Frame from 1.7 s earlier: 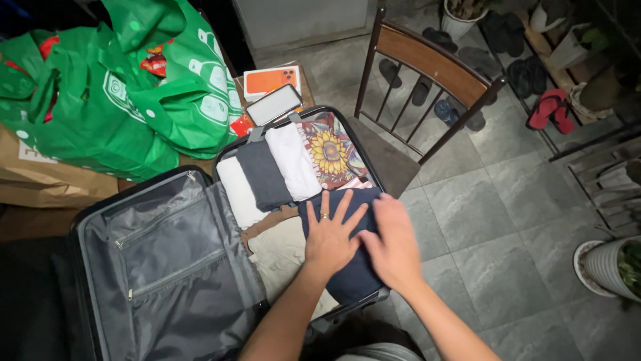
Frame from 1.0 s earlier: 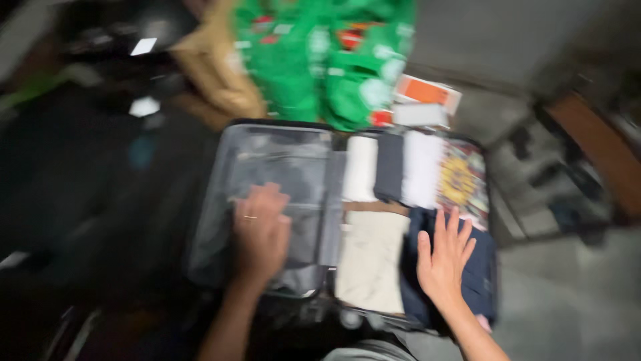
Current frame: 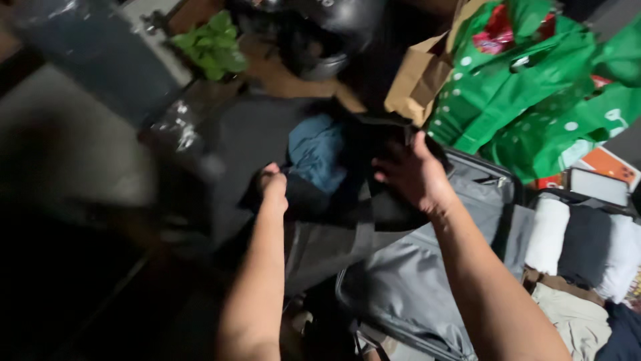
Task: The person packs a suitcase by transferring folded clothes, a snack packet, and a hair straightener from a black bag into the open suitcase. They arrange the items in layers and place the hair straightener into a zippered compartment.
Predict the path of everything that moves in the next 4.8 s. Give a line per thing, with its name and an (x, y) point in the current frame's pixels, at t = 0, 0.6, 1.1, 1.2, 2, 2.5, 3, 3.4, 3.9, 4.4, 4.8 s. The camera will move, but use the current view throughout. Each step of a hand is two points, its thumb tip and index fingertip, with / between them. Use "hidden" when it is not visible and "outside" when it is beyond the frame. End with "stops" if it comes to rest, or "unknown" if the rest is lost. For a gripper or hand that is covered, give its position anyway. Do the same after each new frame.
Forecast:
large black tote bag: (306, 191) (294, 186) (300, 181) (293, 183) (346, 164) stops
folded teal garment: (319, 152) (330, 156) (329, 155) (325, 156) outside outside (523, 267) (595, 319) (623, 322) outside outside
folded light gray garment: hidden hidden hidden hidden hidden (628, 341) (516, 278) outside (624, 280) (637, 294) outside
left hand: (289, 173)/(282, 165) (324, 154)/(300, 153) (326, 156)/(317, 143) (316, 156)/(309, 137) outside outside/(638, 297) (542, 305)/(560, 304) (606, 293)/(604, 276) outside outside outside
right hand: (426, 134)/(401, 136) (435, 141)/(405, 141) (433, 138)/(404, 139) (432, 134)/(402, 138) outside outside outside outside outside outside outside

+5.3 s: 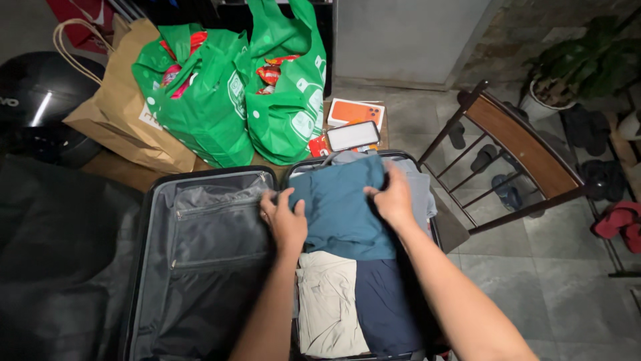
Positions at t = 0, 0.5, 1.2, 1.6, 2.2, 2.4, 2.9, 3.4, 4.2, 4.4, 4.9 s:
large black tote bag: (65, 256) (65, 256) (65, 256) outside (45, 325) (51, 317) (55, 319) (19, 295) stops
rolled black garment: hidden hidden hidden hidden (61, 318) (91, 304) (5, 340) (178, 322) (302, 298) (307, 293) (294, 286)
left hand: (302, 203)/(291, 190) (335, 202)/(326, 180) outside outside (21, 319)/(29, 318) (99, 295)/(103, 298) outside (150, 307)/(149, 285) (317, 287)/(316, 265) (323, 287)/(319, 261) (174, 324)/(143, 298)
right hand: (365, 187)/(385, 161) (340, 202)/(344, 176) (268, 204)/(261, 184) (59, 338)/(57, 301) (70, 324)/(47, 285) (49, 312)/(21, 273) (65, 293)/(76, 263) outside/(167, 322) (313, 358)/(304, 340) (310, 352)/(303, 337) (272, 358)/(270, 320)

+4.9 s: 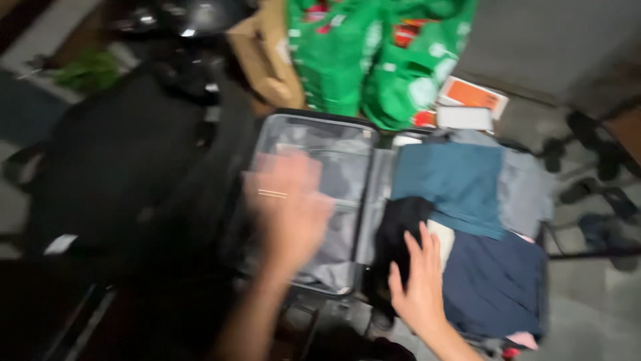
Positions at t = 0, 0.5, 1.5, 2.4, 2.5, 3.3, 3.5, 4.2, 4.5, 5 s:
large black tote bag: (135, 175) (169, 196) (188, 190) (158, 151) stops
rolled black garment: (399, 246) (399, 246) (399, 246) (399, 246) (399, 246) (399, 246) (399, 246) (393, 222) (393, 225) (390, 232)
rolled navy garment with white stripe: hidden (122, 199) (181, 196) (255, 202) (350, 227) (495, 258) (504, 259) (463, 253) (458, 250) (458, 250)
left hand: (318, 206)/(306, 174) (198, 229)/(212, 217) (190, 205)/(177, 187) (269, 179)/(254, 137) (331, 187)/(318, 157) (441, 226)/(451, 221) (444, 225)/(453, 216) (400, 238)/(381, 206) (393, 227)/(385, 206) (402, 225)/(398, 202)
right hand: (392, 264)/(406, 230) (225, 167)/(224, 127) (215, 187)/(204, 157) (270, 219)/(287, 173) (345, 234)/(361, 201) (484, 293)/(476, 239) (484, 287)/(481, 236) (441, 253)/(437, 236) (480, 241)/(481, 232) (423, 241)/(442, 216)

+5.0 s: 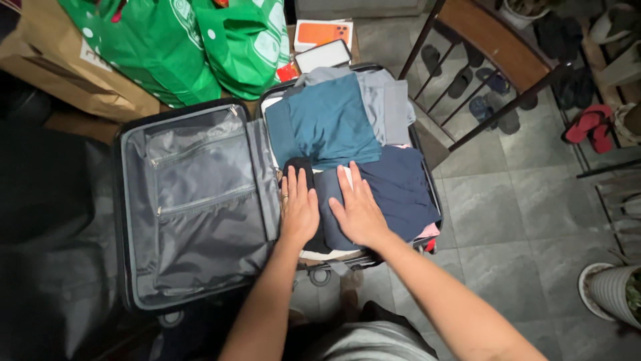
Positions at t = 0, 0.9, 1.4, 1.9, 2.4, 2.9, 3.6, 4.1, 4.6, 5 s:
large black tote bag: (58, 231) (58, 231) (58, 231) (58, 231) (58, 231) (58, 231) (58, 231) (96, 232) (113, 243) (124, 242)
rolled black garment: (303, 201) (306, 191) (330, 192) (343, 193) stops
rolled navy garment with white stripe: (339, 208) (368, 198) (405, 183) (299, 203) (309, 202) (303, 201) stops
left hand: (312, 189)/(301, 167) (325, 195)/(292, 171) (364, 207)/(341, 179) (305, 201)/(289, 179) (317, 204)/(295, 174) (328, 228)/(293, 167) outside (49, 308)/(53, 295) (105, 297)/(110, 266) (77, 310)/(78, 284)
right hand: (332, 198)/(342, 165) (363, 193)/(377, 187) (404, 176)/(414, 173) (302, 204)/(314, 178) (339, 198)/(345, 168) (332, 197)/(339, 162) (152, 215)/(137, 198) (63, 222)/(86, 216) (82, 238)/(113, 224) (83, 235)/(113, 223)

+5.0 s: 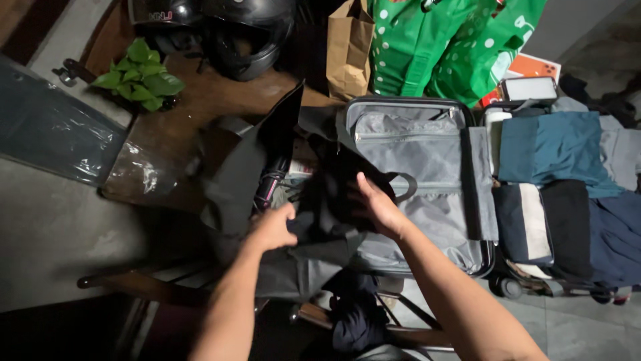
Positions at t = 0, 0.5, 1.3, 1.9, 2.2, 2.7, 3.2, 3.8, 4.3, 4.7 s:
large black tote bag: (295, 196) (286, 193) (283, 196) (283, 146) (283, 146) (283, 146) (283, 146) (284, 199) stops
rolled dark navy garment: (298, 223) (300, 218) (278, 165) outside outside outside outside hidden hidden hidden
left hand: (291, 241)/(289, 218) (291, 234)/(288, 210) (278, 182)/(265, 158) (638, 244)/outside outside outside (536, 192)/(513, 153) (355, 239)/(357, 236) (291, 233)/(273, 242) (287, 228)/(263, 240)
right hand: (362, 176)/(355, 175) (356, 185)/(350, 183) (369, 190)/(350, 182) outside outside outside outside (333, 213)/(331, 189) (316, 239)/(299, 198) (312, 236)/(300, 197)

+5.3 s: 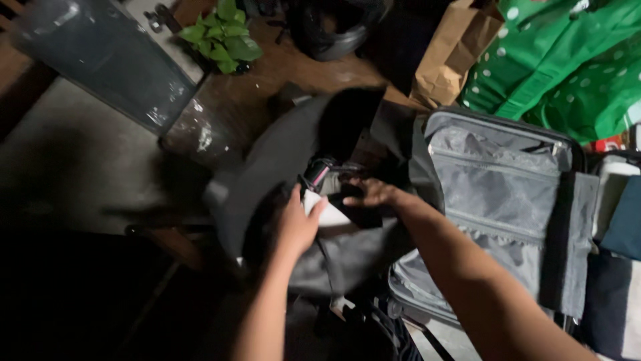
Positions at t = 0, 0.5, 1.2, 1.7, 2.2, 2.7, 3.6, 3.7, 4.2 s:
large black tote bag: (320, 196) (309, 198) (335, 185) (357, 164) (337, 157) (352, 151) stops
rolled white garment: hidden hidden hidden hidden (357, 151) (355, 137) outside outside outside
folded black garment: hidden hidden hidden hidden hidden (314, 184) (361, 135) (441, 192) outside
left hand: (320, 204)/(294, 192) (333, 241)/(309, 220) (319, 234)/(305, 212) (331, 217)/(322, 197) (279, 221)/(267, 207) (318, 214)/(304, 201) (377, 180)/(351, 157) (457, 204)/(427, 169) outside
right hand: (347, 206)/(346, 181) (344, 179)/(337, 164) (398, 112)/(388, 98) (393, 106)/(391, 79) (330, 216)/(332, 185) (373, 174)/(358, 154) outside outside outside

